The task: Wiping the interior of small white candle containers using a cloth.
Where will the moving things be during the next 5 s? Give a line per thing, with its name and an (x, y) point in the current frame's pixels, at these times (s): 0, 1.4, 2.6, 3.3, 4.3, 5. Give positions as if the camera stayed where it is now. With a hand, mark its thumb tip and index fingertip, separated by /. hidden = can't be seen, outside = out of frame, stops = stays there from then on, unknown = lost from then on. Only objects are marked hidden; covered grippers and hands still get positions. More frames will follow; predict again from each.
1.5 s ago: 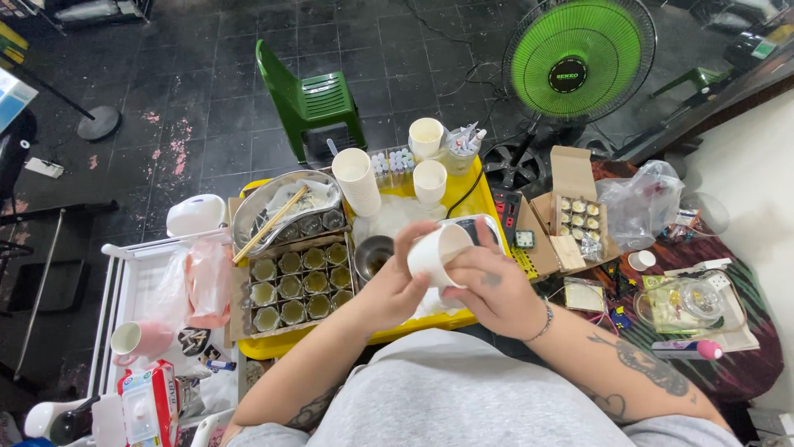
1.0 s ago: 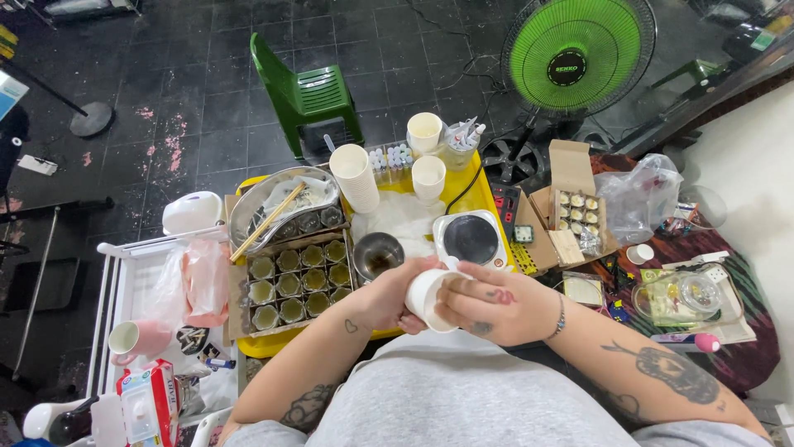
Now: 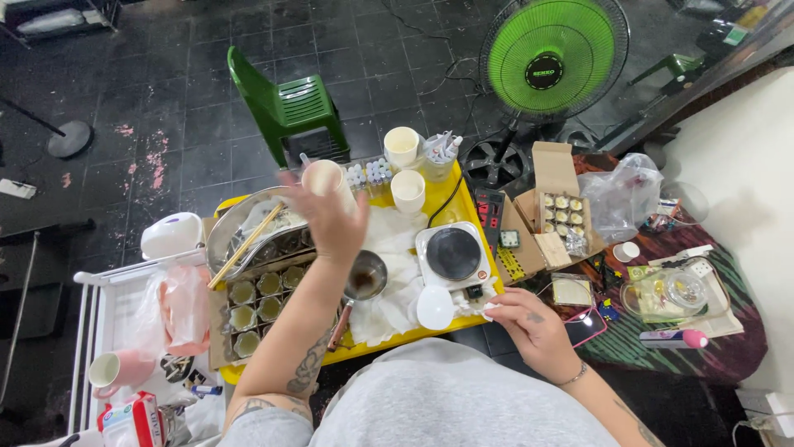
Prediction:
small white cup: (407, 187) (411, 215) (425, 250) (409, 247) (408, 298) (403, 300)
white wiping cloth: (490, 309) (475, 306) hidden (470, 301) (427, 327) hidden
left hand: (359, 194)/(324, 169) (418, 236)/(412, 219) (426, 272)/(421, 224) (418, 267)/(398, 220) (417, 322)/(404, 292) (382, 259)/(409, 268)
right hand: (497, 321)/(490, 311) (456, 330)/(467, 297) (422, 334)/(428, 299) (455, 343)/(453, 260) (433, 319)/(428, 320) (438, 330)/(405, 319)

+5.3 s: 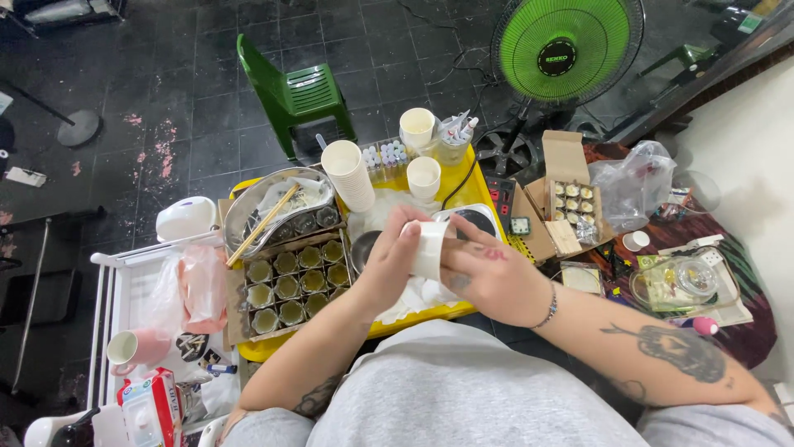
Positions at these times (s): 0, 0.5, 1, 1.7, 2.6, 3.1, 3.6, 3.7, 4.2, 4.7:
small white cup: (429, 250) (421, 250) (426, 276) (421, 252) (426, 264) (420, 259) (408, 244) (414, 256) (412, 237) (411, 263)
white wiping cloth: hidden hidden hidden hidden (422, 288) (428, 295) (415, 284) (402, 300) (439, 270) (433, 270)
left hand: (415, 227)/(429, 227) (406, 255)/(411, 224) (411, 230)/(432, 246) (406, 230)/(418, 226) (405, 226)/(428, 234) (395, 226)/(421, 236) (394, 264)/(395, 217) (375, 230)/(409, 219) (405, 271)/(397, 217) (389, 222)/(420, 252)
right hand: (448, 285)/(430, 271) (452, 276)/(429, 272) (465, 286)/(432, 279) (443, 290)/(429, 275) (461, 290)/(428, 287) (442, 296)/(419, 273) (420, 289)/(410, 260) (417, 297)/(403, 272) (417, 279)/(416, 265) (432, 282)/(411, 272)

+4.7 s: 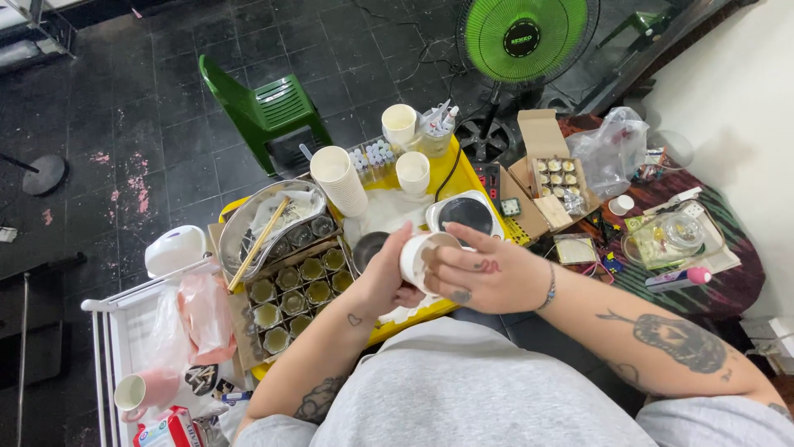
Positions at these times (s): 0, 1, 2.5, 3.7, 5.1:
small white cup: (428, 262) (438, 265) (460, 245) (448, 226) (359, 176)
white wiping cloth: (458, 264) (447, 266) (493, 250) (525, 197) (521, 224)
left hand: (400, 225)/(435, 249) (424, 225)/(446, 240) (473, 279)/(452, 226) (442, 259)/(411, 202) (377, 204)/(374, 200)
right hand: (455, 277)/(432, 271) (486, 263)/(448, 257) (505, 263)/(478, 254) (551, 199)/(555, 159) (550, 208)/(506, 195)

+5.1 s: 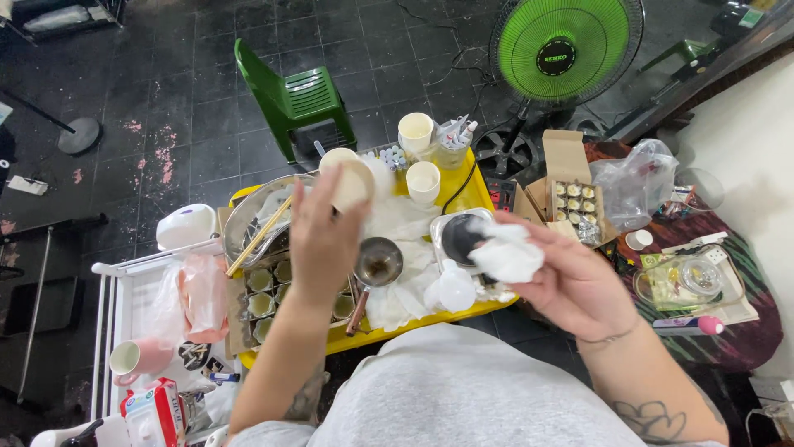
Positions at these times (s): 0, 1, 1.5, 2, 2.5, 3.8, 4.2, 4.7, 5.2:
small white cup: (351, 181) (334, 169) stops
small white cup: (423, 179) (416, 179) (409, 173) (404, 172) (427, 226) (415, 276) (370, 277) (378, 287) (380, 318)
white wiping cloth: (505, 252) (543, 259) (539, 266) (521, 228) (442, 213) (433, 261) (363, 309) (392, 297) (394, 323)
left hand: (366, 211)/(363, 206) (416, 198)/(422, 187) (414, 195)/(408, 189) (423, 186)/(410, 183) (446, 241)/(449, 218) (412, 311)/(410, 298) (381, 298)/(391, 274) (376, 310)/(383, 297) (384, 341)/(393, 335)
right hand: (536, 240)/(496, 221) (569, 258)/(545, 237) (567, 266)/(545, 247) (544, 230)/(529, 209) (459, 249)/(438, 228) (442, 257)/(413, 239) (385, 291)/(371, 267) (397, 287)/(394, 252) (401, 317)/(390, 286)

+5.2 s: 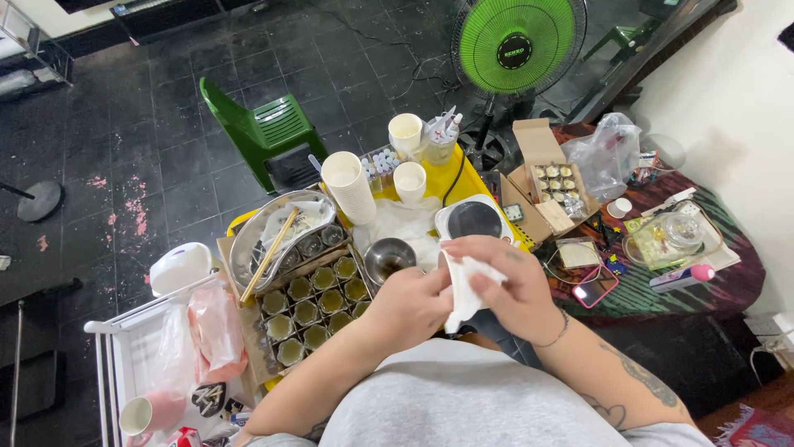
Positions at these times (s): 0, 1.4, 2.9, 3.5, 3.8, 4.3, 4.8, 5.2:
small white cup: (454, 283) (514, 226) (494, 230) (500, 217) (515, 239) (501, 220) (526, 225) (511, 258)
white wiping cloth: (469, 286) (561, 202) (511, 275) (527, 256) (528, 244) (530, 224) (572, 241) (568, 237)
left hand: (451, 314)/(461, 304) (540, 261)/(510, 200) (487, 217)/(490, 201) (524, 236)/(499, 189) (500, 210)/(516, 212) (490, 209)/(493, 193) (560, 251)/(527, 200) (494, 216)/(524, 250)
right hand: (474, 278)/(456, 252) (566, 210)/(539, 187) (512, 267)/(503, 249) (528, 252)/(514, 234) (543, 238)/(521, 244) (530, 249)/(520, 237) (550, 252)/(547, 241) (547, 247)/(531, 255)

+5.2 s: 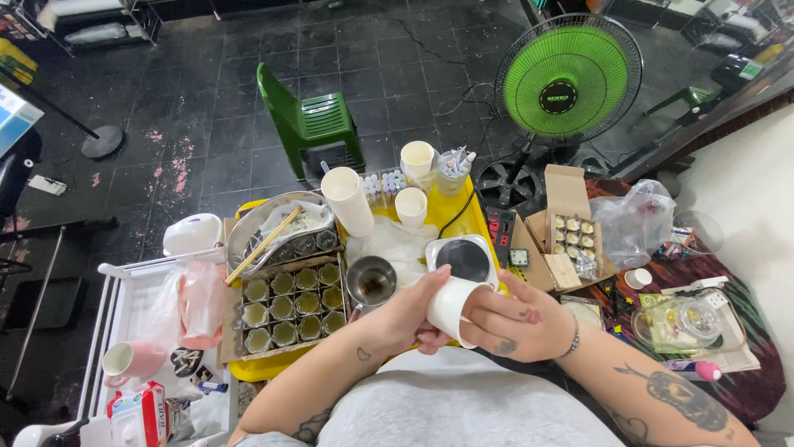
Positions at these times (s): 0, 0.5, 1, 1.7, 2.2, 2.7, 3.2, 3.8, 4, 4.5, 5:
small white cup: (457, 309) (450, 273) (469, 287) (336, 174) stops
small white cup: (411, 205) (411, 205) (411, 205) (411, 205) (413, 196) (411, 189) (459, 229) (458, 277) (464, 285) (466, 275) (466, 277)
white wiping cloth: (500, 308) (505, 302) (508, 298) (538, 295) (548, 303) (544, 307) (528, 234) (481, 258) (473, 258) (467, 242) (480, 256)
left hand: (442, 265)/(463, 307) (453, 306)/(435, 248) (443, 284)/(476, 315) (357, 185)/(318, 165) (409, 212)/(412, 206) (418, 211)/(409, 202) (450, 243)/(452, 237) (461, 303)/(457, 291) (464, 322)/(462, 308) (459, 293)/(461, 284) (461, 315)/(446, 302)
right hand: (482, 311)/(462, 315) (460, 311)/(448, 294) (509, 309)/(494, 300) (564, 291)/(553, 281) (572, 299)/(559, 291) (568, 304)/(556, 294) (539, 246)/(539, 235) (477, 267)/(469, 247) (478, 277)/(462, 248) (457, 307)/(473, 254) (460, 314)/(469, 248)

